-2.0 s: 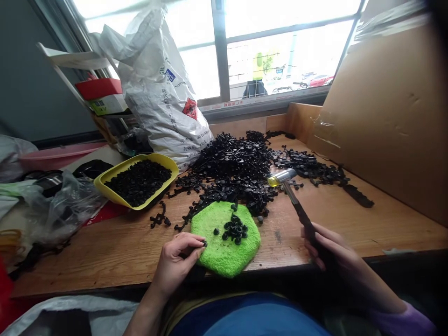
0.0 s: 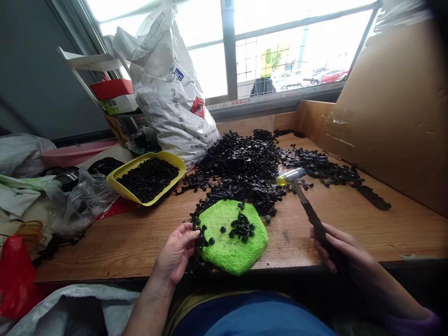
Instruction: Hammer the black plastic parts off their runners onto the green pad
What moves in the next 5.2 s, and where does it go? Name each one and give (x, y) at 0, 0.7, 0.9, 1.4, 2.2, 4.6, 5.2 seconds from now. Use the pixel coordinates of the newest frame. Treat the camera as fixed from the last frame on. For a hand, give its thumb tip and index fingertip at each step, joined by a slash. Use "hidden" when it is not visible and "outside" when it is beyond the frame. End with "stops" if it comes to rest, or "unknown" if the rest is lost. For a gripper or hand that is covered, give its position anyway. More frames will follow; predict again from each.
hammer with yellow tip: (309, 210) (268, 228) (240, 244) (246, 235) (273, 222) (302, 212) (304, 209)
black plastic runner: (198, 239) (201, 239) (199, 240) (198, 241) (208, 235) hidden hidden
left hand: (200, 230)/(196, 227) (205, 226)/(196, 225) (204, 226)/(196, 224) (204, 227)/(196, 226) (218, 225)/(214, 219) unknown
right hand: (325, 233)/(322, 244) (294, 252)/(287, 255) (274, 256)/(274, 266) (272, 255)/(274, 264) (295, 245)/(291, 254) (310, 229)/(308, 238) (317, 232)/(307, 237)

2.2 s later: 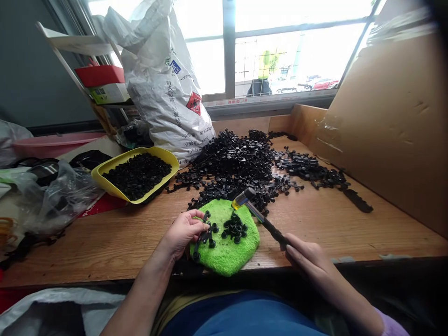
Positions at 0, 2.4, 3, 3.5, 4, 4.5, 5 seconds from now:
hammer with yellow tip: (266, 223) (293, 214) stops
bunch of small black plastic parts: (234, 228) (234, 228) (237, 226) (214, 226) (226, 226) (222, 228) (222, 228)
right hand: (287, 246)/(282, 254) (301, 231)/(298, 239) (307, 234)/(298, 238) (309, 236)/(302, 242) (307, 235)/(306, 248) (308, 235)/(299, 239) (308, 236)/(305, 248)

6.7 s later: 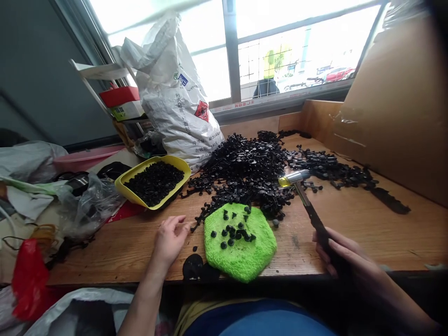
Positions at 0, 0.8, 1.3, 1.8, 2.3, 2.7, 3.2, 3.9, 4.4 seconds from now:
hammer with yellow tip: (311, 213) (312, 214) (314, 214) (313, 214) (312, 214) (311, 214) (312, 219) (315, 217) (300, 222)
black plastic runner: (197, 221) (185, 220) (183, 234) (177, 232) (172, 231) (165, 244) (165, 250) (205, 231) (204, 233)
left hand: (190, 224)/(187, 218) (181, 227)/(178, 217) (173, 239)/(181, 229) (170, 239)/(181, 232) (175, 238)/(177, 230) (172, 247)/(171, 248) (162, 253)/(165, 249) (205, 229)/(201, 222) (207, 229)/(202, 224)
right hand: (328, 239)/(319, 244) (327, 239)/(318, 242) (329, 240)/(319, 243) (329, 239)/(320, 245) (327, 239)/(319, 244) (328, 240)/(318, 244) (327, 242)/(318, 244) (329, 242)/(321, 247) (318, 244)/(305, 245)

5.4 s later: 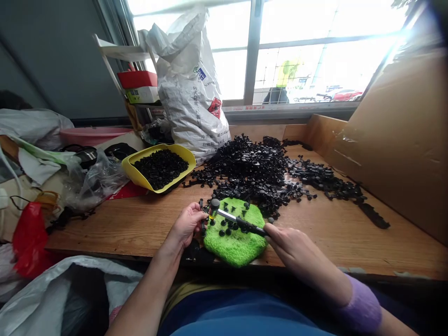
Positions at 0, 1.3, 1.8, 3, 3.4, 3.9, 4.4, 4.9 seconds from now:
hammer with yellow tip: (244, 224) (264, 232) (267, 226) (273, 217) (285, 217) (292, 214) (296, 216) (299, 211)
black plastic runner: (204, 217) (212, 231) (212, 233) (206, 229) (159, 246) hidden hidden hidden
left hand: (210, 212)/(202, 210) (219, 225)/(213, 224) (220, 225)/(215, 225) (210, 224)/(206, 222) (155, 242)/(157, 236) unknown
right hand: (267, 235)/(269, 245) (287, 251)/(288, 262) (286, 247)/(288, 258) (293, 237)/(290, 249) (299, 242)/(297, 253) (306, 235)/(302, 250) (306, 233)/(299, 242) (314, 232)/(300, 237)

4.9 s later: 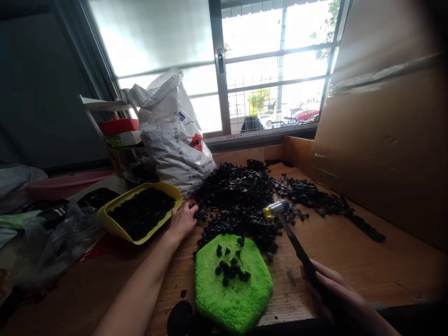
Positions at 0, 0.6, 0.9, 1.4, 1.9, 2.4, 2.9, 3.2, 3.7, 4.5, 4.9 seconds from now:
hammer with yellow tip: (295, 244) (293, 244) (292, 245) (293, 248) (293, 248) (293, 246) (294, 247) (292, 244) (293, 248) (294, 248) (276, 253)
black plastic runner: hidden (171, 232) (177, 237) (157, 236) (162, 284) (159, 281) (159, 281) (159, 281) (157, 287) (201, 270) (198, 273)
left hand: (193, 219)/(198, 212) (168, 232)/(172, 226) (182, 237)/(182, 231) (158, 238)/(162, 231) (154, 280)/(168, 266) (219, 252)/(224, 256) (210, 256)/(210, 256) (165, 258)/(161, 269) (169, 274)/(163, 269) (202, 251)/(194, 253) (204, 251)/(194, 252)
right hand: (316, 270)/(305, 278) (313, 273)/(303, 278) (311, 272)/(304, 279) (312, 274)/(305, 281) (312, 273)/(301, 279) (313, 273)/(303, 279) (313, 274)/(302, 278) (314, 275)/(305, 279) (313, 274)/(307, 282) (312, 273)/(306, 282) (298, 278)/(294, 285)

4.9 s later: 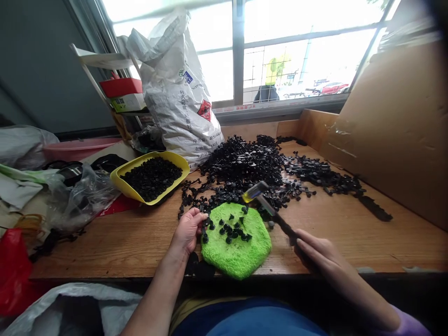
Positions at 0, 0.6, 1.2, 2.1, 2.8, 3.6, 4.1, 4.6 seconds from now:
hammer with yellow tip: (279, 219) (239, 228) (269, 217) (265, 215) (252, 222) (279, 214) (297, 210) (296, 212)
black plastic runner: (205, 228) (198, 229) (211, 218) (218, 218) (214, 222) (141, 266) hidden hidden
left hand: (209, 214)/(200, 214) (208, 214)/(200, 215) (212, 215)/(209, 212) (218, 216)/(215, 213) (219, 216)/(217, 216) (150, 267)/(150, 267) unknown
right hand: (297, 241)/(292, 246) (266, 239)/(268, 249) (290, 235)/(283, 244) (288, 234)/(287, 244) (276, 233)/(278, 244) (293, 233)/(288, 240) (309, 231)/(309, 246) (307, 235)/(303, 242)

